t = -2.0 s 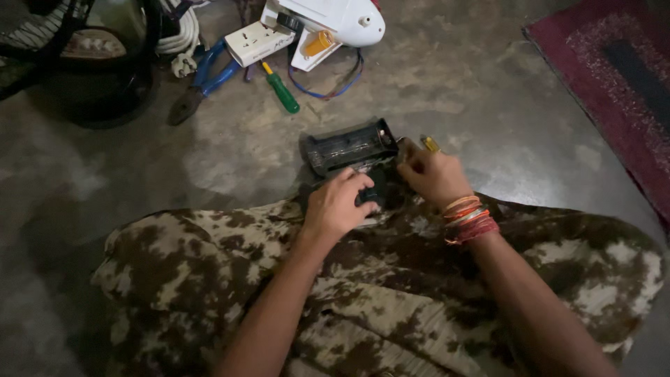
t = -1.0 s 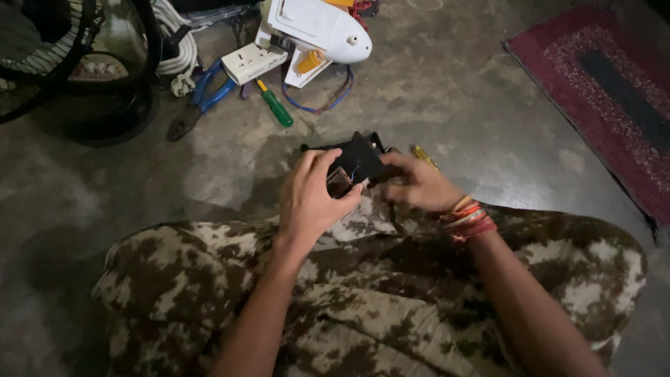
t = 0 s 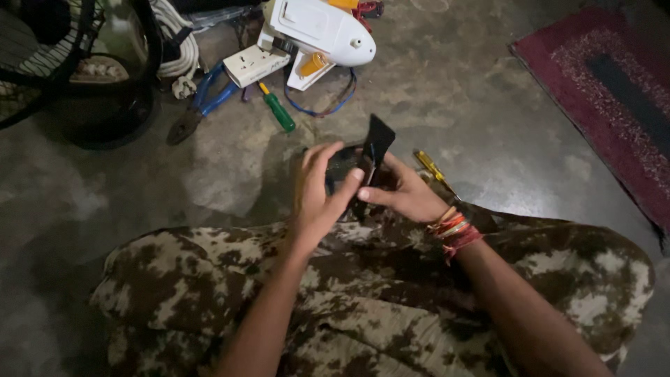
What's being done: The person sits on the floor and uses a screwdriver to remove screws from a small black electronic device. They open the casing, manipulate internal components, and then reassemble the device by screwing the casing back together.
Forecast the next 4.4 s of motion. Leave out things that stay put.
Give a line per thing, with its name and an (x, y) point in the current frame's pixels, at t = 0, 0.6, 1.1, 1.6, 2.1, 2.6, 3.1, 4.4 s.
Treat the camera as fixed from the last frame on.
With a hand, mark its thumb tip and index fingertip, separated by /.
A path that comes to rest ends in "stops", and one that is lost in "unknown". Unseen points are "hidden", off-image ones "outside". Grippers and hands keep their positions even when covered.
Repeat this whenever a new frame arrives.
black plastic device casing: (342, 168) (332, 149) (334, 159) (328, 162) (346, 180) (366, 216) (363, 221) (367, 222)
flat black device cover: (372, 159) (393, 153) (394, 143) (426, 125) (435, 118) (387, 143) (364, 188) (367, 183)
left hand: (355, 173)/(337, 143) (346, 171)/(306, 137) (301, 172)/(301, 138) (279, 167)/(289, 151) (305, 180)/(310, 171) (335, 215)/(326, 205) (339, 200)/(337, 192) (336, 208)/(336, 198)
right hand: (366, 195)/(364, 163) (382, 165)/(382, 171) (395, 153)/(387, 170) (425, 133)/(407, 152) (431, 129)/(417, 143) (391, 178)/(398, 149) (378, 218)/(382, 198) (369, 199)/(371, 171)

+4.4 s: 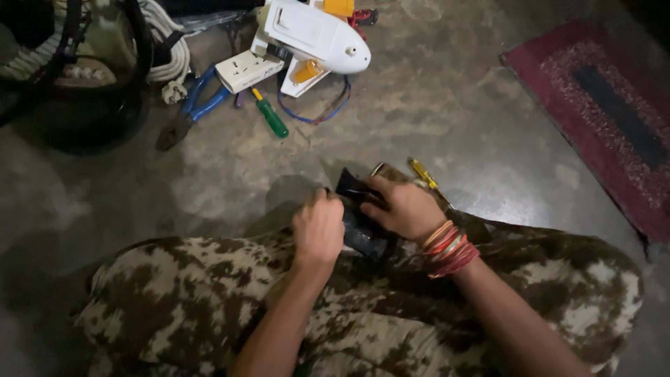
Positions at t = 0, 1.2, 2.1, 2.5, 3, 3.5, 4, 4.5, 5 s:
left hand: (329, 216)/(329, 207) (333, 201)/(330, 198) (334, 196)/(335, 188) (341, 198)/(343, 189) (344, 199)/(344, 191) (343, 199)/(345, 192) (345, 198)/(346, 194) (346, 198)/(347, 193) (347, 199)/(338, 194)
right hand: (364, 208)/(366, 179) (360, 200)/(359, 192) (355, 203)/(358, 195) (353, 202)/(357, 194) (354, 203)/(357, 194) (357, 201)/(358, 192) (356, 201)/(356, 195) stops

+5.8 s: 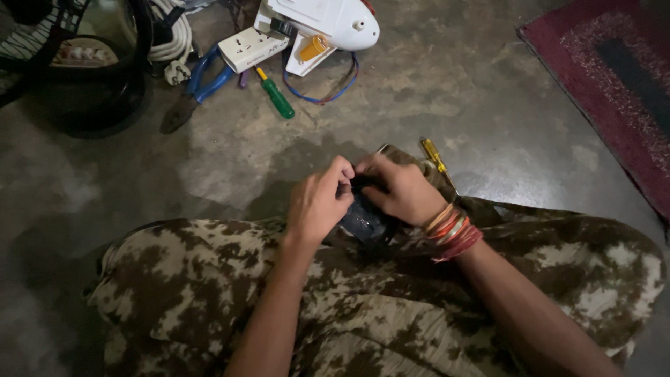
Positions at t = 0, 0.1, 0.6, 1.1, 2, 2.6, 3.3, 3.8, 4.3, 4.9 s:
black plastic device casing: (363, 221) (364, 222) (360, 230) (340, 213) (340, 199) (352, 184) (356, 177) (345, 173) (342, 182) (318, 175)
flat black device cover: (365, 186) (361, 189) (362, 198) (344, 199) (346, 186) (357, 168) (356, 157) (351, 156) (340, 161) (318, 155)
left hand: (349, 188)/(346, 171) (347, 192)/(343, 174) (344, 189)/(338, 178) (324, 198)/(310, 182) (317, 170)/(324, 183) (326, 153)/(360, 155) (348, 160)/(364, 150) (338, 156)/(350, 155) (325, 156)/(337, 152) (298, 152)/(306, 144)
right hand: (366, 192)/(361, 168) (371, 192)/(371, 158) (361, 218)/(359, 175) (352, 225)/(351, 177) (347, 214)/(342, 157) (353, 191)/(355, 136) (353, 183)/(356, 135) (353, 179)/(359, 136) (377, 158)/(376, 130) (399, 185)/(401, 173)

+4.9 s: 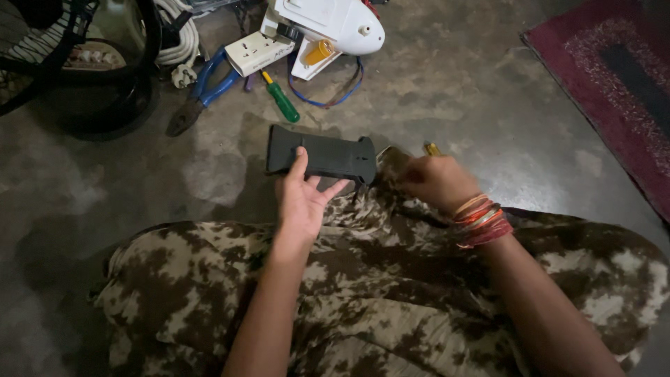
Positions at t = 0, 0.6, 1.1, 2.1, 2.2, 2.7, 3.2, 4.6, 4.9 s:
black plastic device casing: (321, 176) (320, 175) (319, 174) (308, 175) stops
flat black device cover: (321, 156) (320, 155) (319, 154) (307, 155) stops
left hand: (302, 153)/(310, 146) (299, 152)/(307, 145) (299, 152)/(307, 145) (287, 153)/(294, 146) stops
right hand: (403, 186)/(404, 174) (402, 183)/(411, 175) (396, 180)/(393, 167) (394, 175)/(404, 165) (395, 174)/(403, 166) (399, 174)/(396, 164) (394, 175)/(400, 165) (417, 173)/(419, 167) (435, 139)/(440, 117)

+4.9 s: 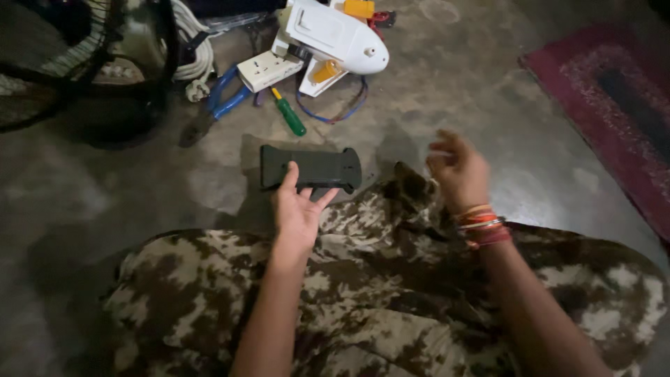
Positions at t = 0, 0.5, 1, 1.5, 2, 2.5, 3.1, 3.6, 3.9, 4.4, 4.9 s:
black plastic device casing: (312, 190) (313, 191) (315, 191) (323, 190) (312, 191) (319, 193) (324, 175) (334, 176) (312, 171) (312, 159) (327, 166)
flat black device cover: (311, 170) (312, 170) (314, 170) (323, 171) (315, 172) (320, 172) (325, 160) (337, 156) (327, 161) (332, 164) (339, 154)
left hand: (291, 166)/(298, 158) (293, 168)/(298, 160) (298, 167)/(302, 159) (317, 172)/(315, 167) (303, 168)/(291, 168) (308, 170)/(305, 167) (315, 154)/(305, 156) (330, 156)/(323, 150) (319, 146)/(314, 138) (328, 152)/(307, 145) (356, 181)/(314, 129)
right hand: (435, 155)/(440, 135) (386, 233)/(380, 225) (396, 187)/(395, 174) (395, 190)/(390, 180) (398, 185)/(394, 179) (403, 188)/(399, 181) (408, 193)/(406, 186) (395, 180)/(395, 172) (393, 172)/(393, 163) (378, 172)/(380, 160) (364, 181)/(366, 170)

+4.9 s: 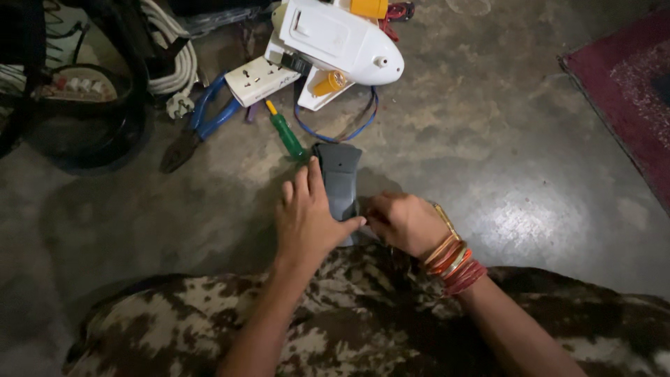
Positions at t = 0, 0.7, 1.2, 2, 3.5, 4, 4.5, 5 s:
black plastic device casing: (325, 203) (350, 215) (351, 214) (352, 218) hidden hidden hidden hidden
flat black device cover: (339, 191) (351, 196) stops
left hand: (359, 222)/(309, 160) (334, 226)/(340, 175) (327, 223)/(338, 178) (324, 230)/(338, 182) (329, 227)/(337, 184) (330, 226)/(336, 183) (333, 226)/(340, 183) (336, 226)/(339, 181)
right hand: (368, 225)/(371, 211) (395, 198)/(398, 188) (388, 224)/(379, 167) (382, 226)/(372, 171) (379, 224)/(368, 168) (380, 226)/(367, 168) (382, 222)/(367, 167) (389, 221)/(383, 155)

